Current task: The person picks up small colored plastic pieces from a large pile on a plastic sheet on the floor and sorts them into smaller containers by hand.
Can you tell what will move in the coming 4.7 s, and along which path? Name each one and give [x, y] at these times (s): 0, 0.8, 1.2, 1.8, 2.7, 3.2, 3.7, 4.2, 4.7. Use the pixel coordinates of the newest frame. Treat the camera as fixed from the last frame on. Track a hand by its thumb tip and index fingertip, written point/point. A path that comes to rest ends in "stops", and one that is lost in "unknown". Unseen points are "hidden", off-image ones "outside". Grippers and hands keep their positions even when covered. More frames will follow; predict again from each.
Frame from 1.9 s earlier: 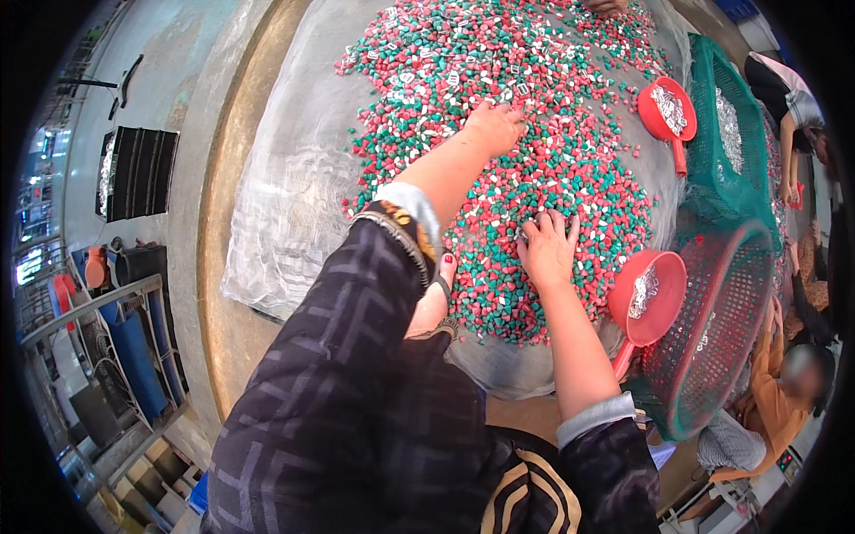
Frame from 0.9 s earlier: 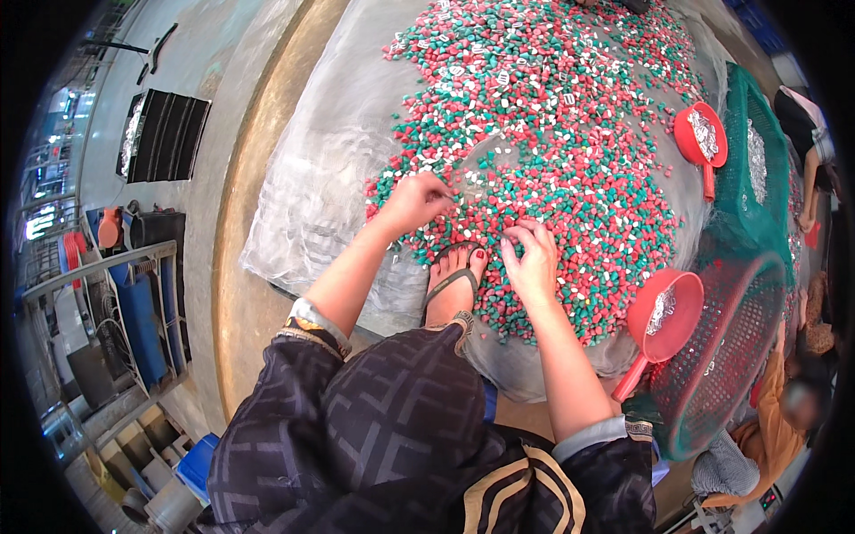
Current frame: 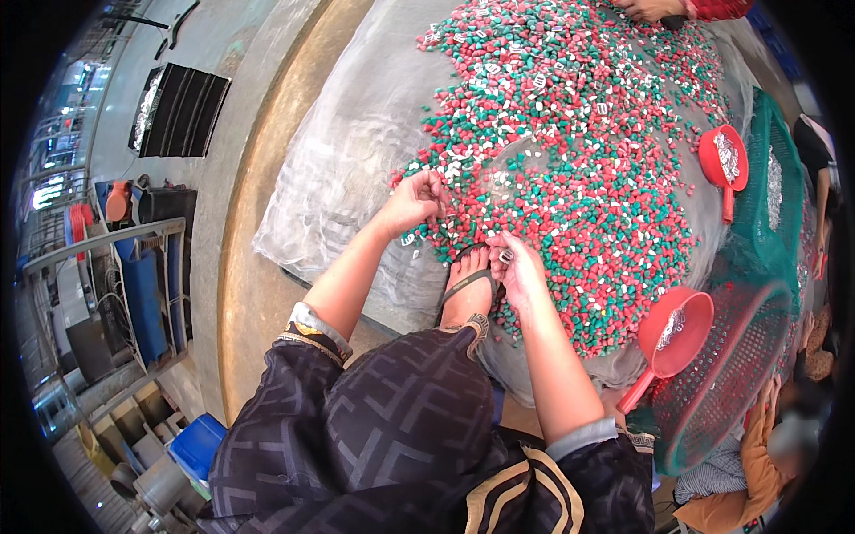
few silver metal buckles: [437, 195] [427, 216] [457, 240] hidden hidden hidden hidden hidden hidden
few silver metal buckles: hidden hidden hidden hidden [409, 246] [418, 182] [450, 197] [498, 215] [529, 234]
left hand: [441, 206]/[442, 193] [430, 202]/[433, 202] [451, 235]/[451, 235] [449, 237]/[445, 219] [408, 246]/[399, 238] [425, 188]/[417, 180] [451, 201]/[450, 203] [498, 219]/[501, 222] [540, 213]/[543, 233]
right hand: [509, 232]/[492, 241] [499, 237]/[480, 245] [466, 245]/[461, 247] [523, 240]/[512, 246] [683, 279]/[677, 280] [660, 260]/[653, 254] [512, 240]/[504, 238] [642, 257]/[636, 263] [627, 241]/[617, 235]

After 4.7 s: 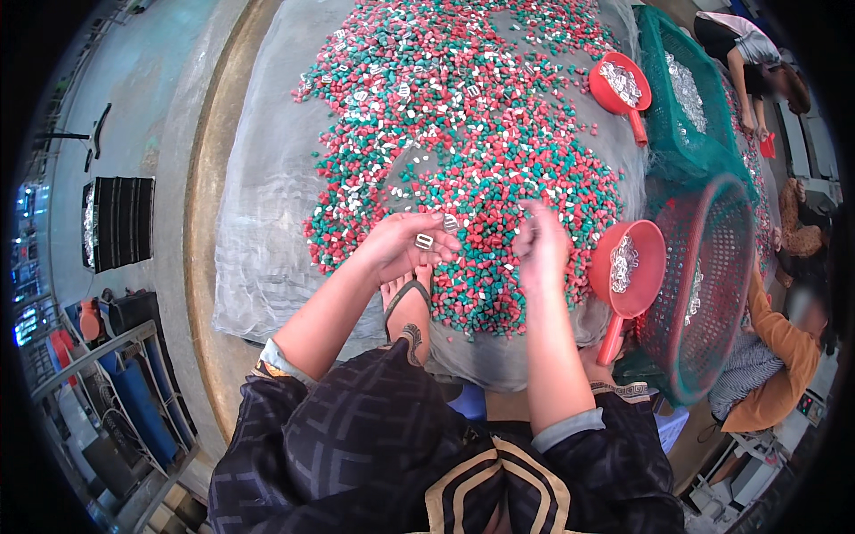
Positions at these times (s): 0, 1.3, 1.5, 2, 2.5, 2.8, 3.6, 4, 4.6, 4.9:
left hand: [435, 212]/[446, 229] [487, 188]/[501, 185] [522, 170]/[531, 160] [588, 78]/[575, 57] [346, 250]/[338, 230] [365, 240]/[357, 221] [399, 198]/[401, 185] [403, 190]/[399, 181] [462, 243]/[462, 232] [364, 222]/[350, 199]
right hand: [535, 205]/[525, 203] [663, 243]/[653, 242] [739, 280]/[740, 293] [669, 229]/[688, 226] [449, 254]/[436, 236] [519, 188]/[521, 170] [462, 253]/[463, 238] [457, 256]/[459, 242] [471, 228]/[463, 238] [649, 232]/[641, 228]

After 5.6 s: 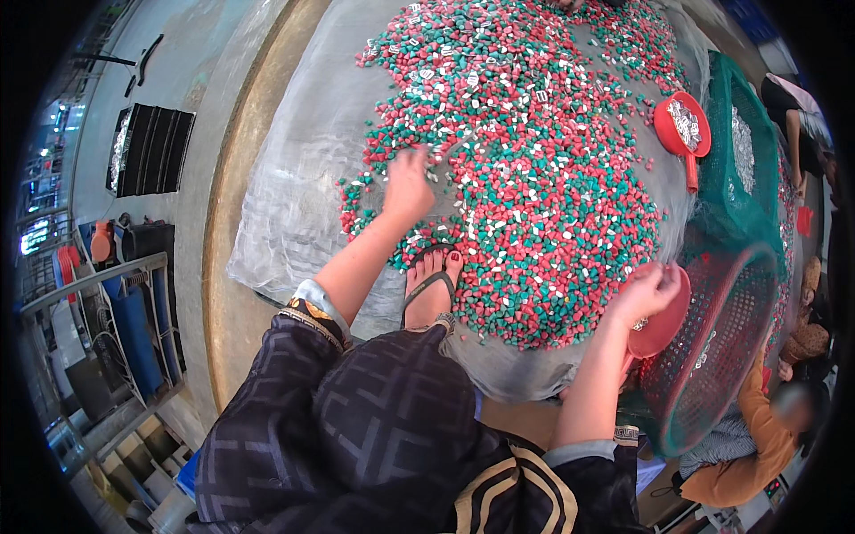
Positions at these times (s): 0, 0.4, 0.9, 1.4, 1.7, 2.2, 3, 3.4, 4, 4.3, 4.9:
left hand: [422, 184]/[431, 156] [360, 239]/[348, 226] [427, 224]/[419, 196] [501, 168]/[496, 142] [568, 217]/[574, 198] [431, 187]/[441, 173] [441, 196]/[453, 181] [430, 100]/[427, 71] [416, 167]/[414, 163] [441, 155]/[437, 147] [423, 180]/[420, 168]
right hand: [657, 262]/[666, 260] [460, 258]/[457, 248] [476, 231]/[481, 224] [524, 243]/[529, 237] [482, 254]/[489, 235] [561, 211]/[572, 198] [536, 227]/[547, 215] [508, 229]/[516, 214] [502, 240]/[510, 226] [490, 236]/[498, 223] [483, 241]/[489, 229]

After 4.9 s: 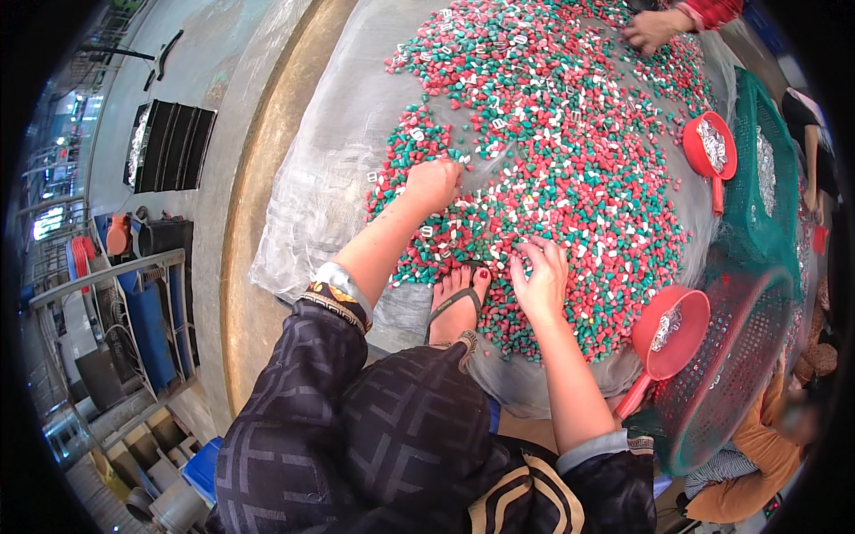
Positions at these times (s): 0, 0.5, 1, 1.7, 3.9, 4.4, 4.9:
small silver metal buckle: hidden [510, 256] [523, 257] [515, 270] [491, 279] stops
handful of silver metal buckles: [458, 163] [409, 126] [498, 129] [435, 178] [382, 244] [371, 230] [421, 221]
left hand: [456, 193]/[454, 181] [417, 133]/[405, 126] [497, 133]/[495, 121] [435, 178]/[435, 167] [385, 253]/[379, 248] [378, 229]/[377, 229] [422, 220]/[423, 220]
right hand: [516, 259]/[522, 248] [521, 217]/[501, 229] [529, 229]/[512, 240] [514, 247]/[502, 255] [484, 249]/[473, 258] stops

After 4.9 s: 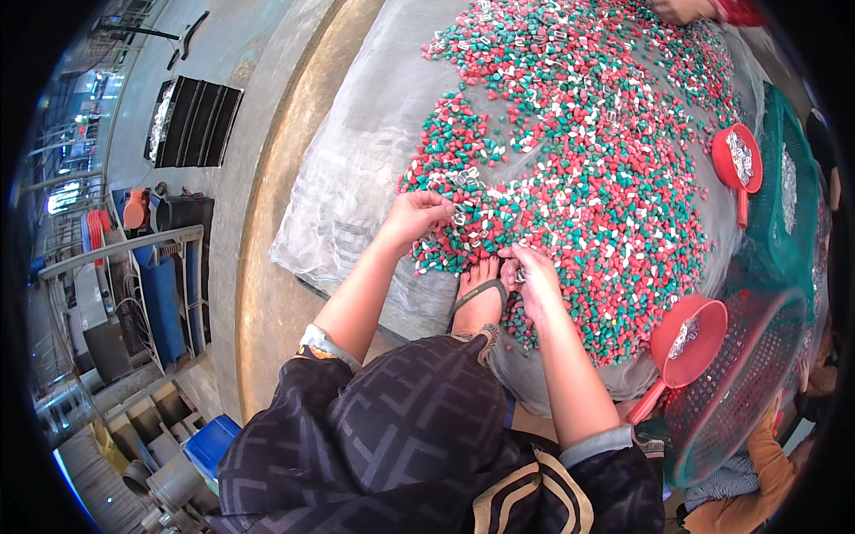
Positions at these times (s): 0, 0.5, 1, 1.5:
handful of silver metal buckles: [452, 208] [460, 219] [398, 234] [398, 240]
left hand: [452, 208]/[453, 208] [462, 225]/[462, 214] [406, 243]/[399, 235] [410, 244]/[404, 236]

